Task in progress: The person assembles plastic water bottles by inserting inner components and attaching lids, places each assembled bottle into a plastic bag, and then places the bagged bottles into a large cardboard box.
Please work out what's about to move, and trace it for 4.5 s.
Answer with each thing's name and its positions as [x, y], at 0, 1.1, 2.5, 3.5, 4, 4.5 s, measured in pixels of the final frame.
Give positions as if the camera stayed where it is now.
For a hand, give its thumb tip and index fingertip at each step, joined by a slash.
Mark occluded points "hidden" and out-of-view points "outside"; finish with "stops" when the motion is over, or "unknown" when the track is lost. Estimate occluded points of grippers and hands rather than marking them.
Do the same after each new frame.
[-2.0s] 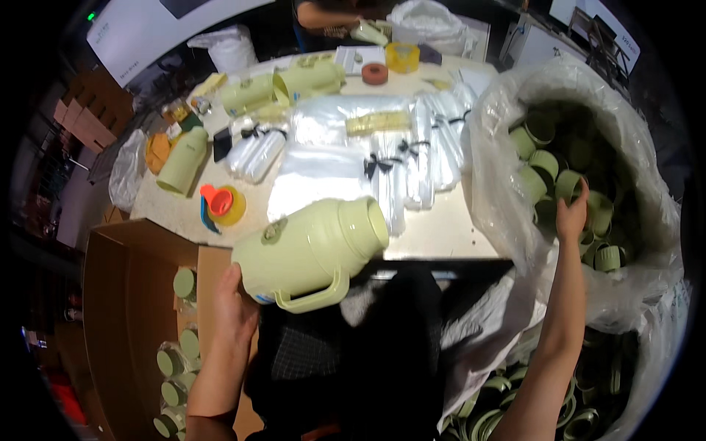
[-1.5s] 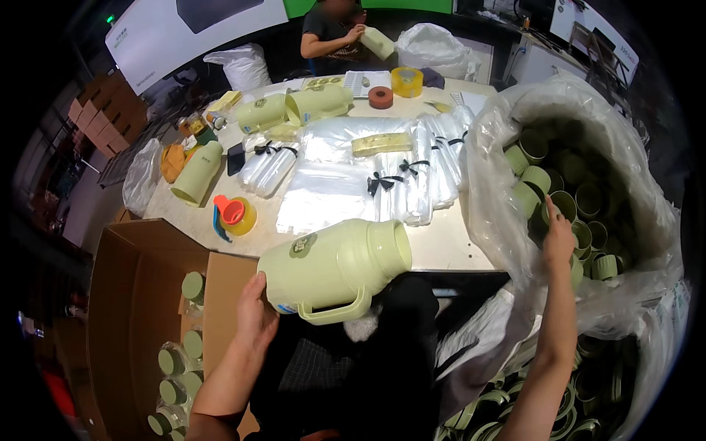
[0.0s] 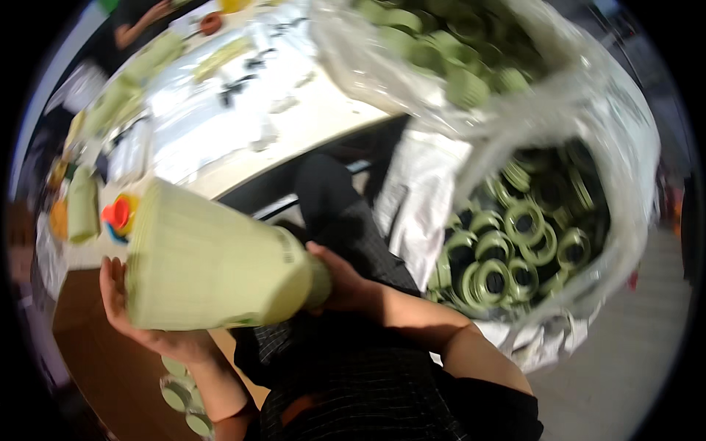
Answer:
pale green bottle body with handle: [215, 265] [283, 254] [300, 285] [308, 261] [310, 260] [291, 266]
green cup-shaped cap: [316, 281] [296, 308] hidden hidden hidden [214, 282]
green threaded base ring: hidden [437, 226] [331, 234] [328, 224] [334, 226] [335, 220]
left hand: [146, 323]/[145, 278] [245, 274]/[243, 262] [275, 297]/[265, 273] [292, 290]/[281, 264] [300, 277]/[285, 248] [217, 160]/[213, 159]
right hand: [313, 244]/[285, 271] [450, 213]/[437, 202] [324, 278]/[311, 232] [335, 192]/[292, 157] [329, 217]/[298, 177] [327, 217]/[305, 186]

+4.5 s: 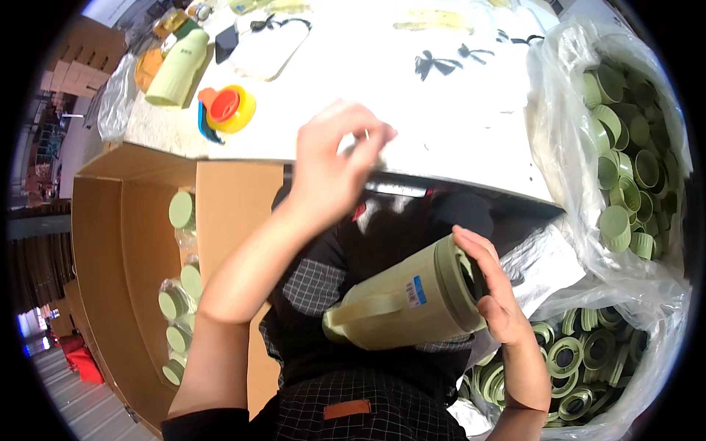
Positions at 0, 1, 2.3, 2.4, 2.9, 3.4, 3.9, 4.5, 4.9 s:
pale green bottle body with handle: [397, 305] [402, 302] [159, 308] [176, 320] [163, 335] stops
pale green bottle body with handle: [176, 69] [176, 69] [176, 69] [176, 69] [176, 69] [185, 60] [191, 56] [373, 253] [349, 265]
green cup-shaped cap: [334, 324] hidden [138, 310] [162, 323] [157, 332] stops
green cup-shaped cap: [614, 226] [614, 226] hidden hidden hidden hidden [616, 225] [478, 248] [396, 317]
clear plastic bag: [359, 127] [425, 161] [150, 309] [168, 318] [131, 318] hidden hidden hidden hidden
left hand: [386, 143]/[382, 138] [440, 177]/[442, 192] [160, 339]/[166, 338] [182, 339]/[188, 342] [182, 275]/[159, 262] [167, 69]/[156, 89] [125, 123]/[145, 106] [260, 297]/[269, 253] [230, 289]/[248, 260]
right hand: [480, 305]/[461, 235] [448, 196]/[452, 191] [255, 365]/[227, 328] [291, 333]/[276, 304] [325, 282]/[326, 274] [350, 259]/[352, 247] [598, 206]/[627, 194] [513, 242]/[485, 208] [417, 305]/[389, 296]

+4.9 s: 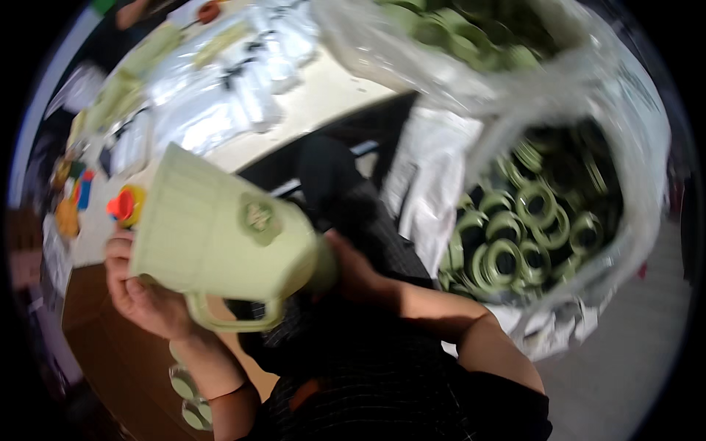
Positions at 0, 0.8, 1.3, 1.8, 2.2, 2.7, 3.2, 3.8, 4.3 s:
pale green bottle body with handle: [226, 237] [326, 245] [301, 270] [295, 262] [314, 275] [306, 265] [292, 247] [291, 246] [281, 258]
green cup-shaped cap: [320, 267] [290, 304] hidden hidden hidden [242, 295] [232, 271] hidden hidden
green threaded base ring: hidden [467, 229] [326, 216] [320, 205] [358, 235] [356, 219] [345, 207] [333, 199] [311, 206]
clear plastic bag: hidden hidden hidden hidden hidden hidden [204, 122] [236, 146] [293, 164]
left hand: [135, 268]/[151, 260] [273, 266]/[277, 245] [276, 282]/[283, 258] [315, 293]/[292, 268] [312, 309]/[303, 286] [313, 302]/[298, 278] [218, 129]/[217, 132] [259, 146]/[262, 148] [282, 250]/[248, 213]
right hand: [323, 245]/[304, 254] [466, 241]/[474, 220] [353, 267]/[335, 210] [338, 222]/[330, 195] [314, 159]/[312, 199] [312, 156]/[316, 191] [315, 177]/[307, 184] [304, 147]/[298, 140] [366, 222]/[364, 203]

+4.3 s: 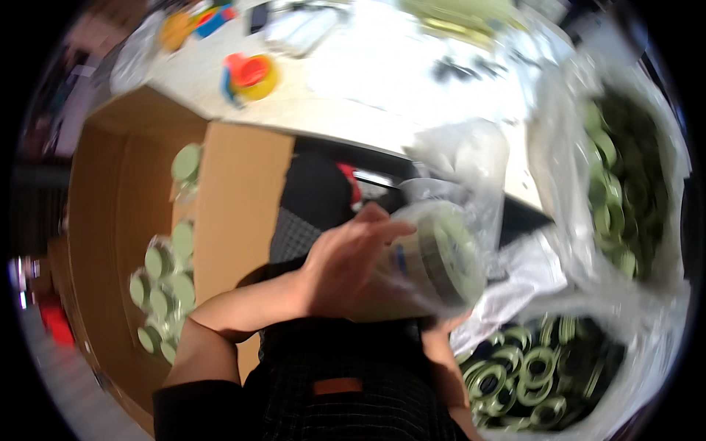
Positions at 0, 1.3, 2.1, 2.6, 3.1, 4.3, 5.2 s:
pale green bottle body with handle: [392, 276] [150, 263] [145, 260] stops
pale green bottle body with handle: [463, 15] [480, 10] [349, 249] [391, 202] [397, 265] [420, 271] [402, 265]
green cup-shaped cap: hidden hidden [612, 220] [490, 236] [506, 314] hidden hidden
clear plastic bag: [455, 204] [154, 251] hidden hidden hidden hidden hidden
left hand: [392, 266]/[404, 217] [155, 286]/[149, 283] [331, 199]/[340, 192] [320, 167]/[338, 165] [326, 215]/[350, 215] [398, 295]/[399, 258] [358, 265]/[365, 241]
right hand: [452, 291]/[460, 272] [533, 40]/[555, 52] [586, 223]/[593, 217] [534, 240]/[525, 206] [489, 370]/[540, 287] [458, 347]/[467, 346] [487, 291]/[494, 279]

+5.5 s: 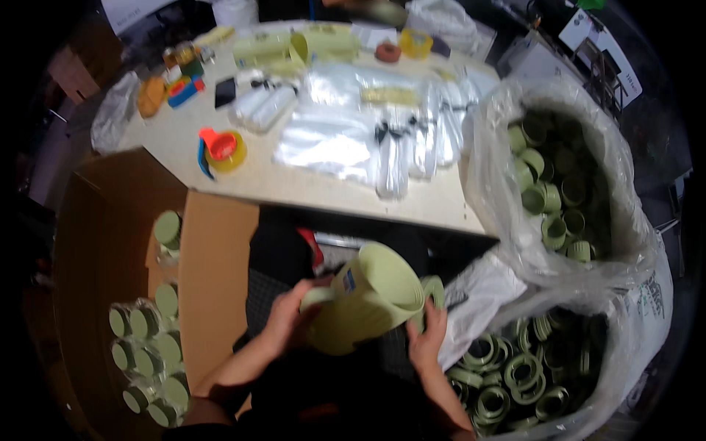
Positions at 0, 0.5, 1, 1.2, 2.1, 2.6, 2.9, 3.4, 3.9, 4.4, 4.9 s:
pale green bottle body with handle: [362, 300] [359, 319] [369, 322] [377, 315] [371, 334] [372, 325] [358, 322] [355, 305] [355, 305] [355, 305] [356, 314]
green cup-shaped cap: hidden hidden hidden hidden hidden hidden [309, 302] hidden hidden hidden [302, 345]
green threaded base ring: [428, 303] [418, 297] [421, 295] [426, 286] [425, 322] [423, 312] [411, 311] [400, 288] [400, 288] [400, 288] [422, 269]
clear plastic bag: hidden hidden hidden hidden hidden hidden [338, 147] [351, 150] [348, 152] [392, 186] [395, 225]
left hand: [323, 303]/[329, 282] [334, 314]/[339, 296] [348, 333]/[345, 298] [354, 331]/[350, 301] [340, 346]/[344, 323] [359, 339]/[357, 310] [344, 166]/[342, 166] [379, 192]/[385, 200] [370, 169]/[368, 166] [394, 230]/[390, 224] [367, 262]/[361, 228]
right hand: [414, 319]/[430, 300] [403, 343]/[407, 297] [409, 299]/[410, 275] [397, 307]/[416, 269] [410, 241]/[380, 272] [415, 262]/[388, 266] [396, 278]/[384, 255] [391, 225]/[398, 217] [389, 240]/[393, 235] [401, 242]/[403, 238] [442, 292]/[439, 276]

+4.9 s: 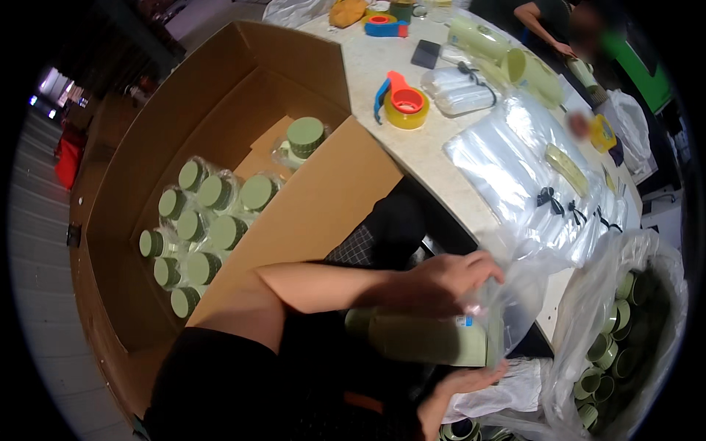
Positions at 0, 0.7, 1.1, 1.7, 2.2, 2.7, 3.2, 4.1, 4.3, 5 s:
pale green bottle body with handle: [425, 334] [248, 141] [242, 177] hidden hidden [246, 176] stops
pale green bottle body with handle: [533, 76] [533, 76] [533, 76] [524, 73] [549, 94] [450, 283] [450, 273] [449, 350] [429, 356] [433, 345]
green cup-shaped cap: [359, 324] [226, 127] [230, 166] hidden hidden [239, 164] stops
green cup-shaped cap: hidden hidden hidden hidden [594, 374] [509, 343] [442, 335] [382, 337] hidden hidden
green threaded base ring: hidden hidden hidden hidden hidden hidden hidden [485, 437] [489, 357] [487, 352]
clear plastic bag: [513, 289] [252, 133] [251, 168] hidden hidden [256, 168] stops
left hand: [473, 303]/[492, 273] [230, 164]/[235, 167] [234, 201]/[226, 189] [496, 73]/[482, 58] [511, 70]/[511, 65] [404, 224]/[416, 229] [424, 200]/[422, 200] [431, 321]/[444, 315] [413, 329]/[435, 322] [401, 356]/[419, 335]
right hand: [493, 368]/[499, 352] [296, 307]/[297, 261] [384, 311]/[391, 292] [588, 320]/[604, 316] [587, 367]/[592, 378] [517, 367]/[542, 327] [436, 350]/[461, 336] [474, 436]/[485, 434] [466, 388]/[503, 361] [476, 373]/[491, 348]

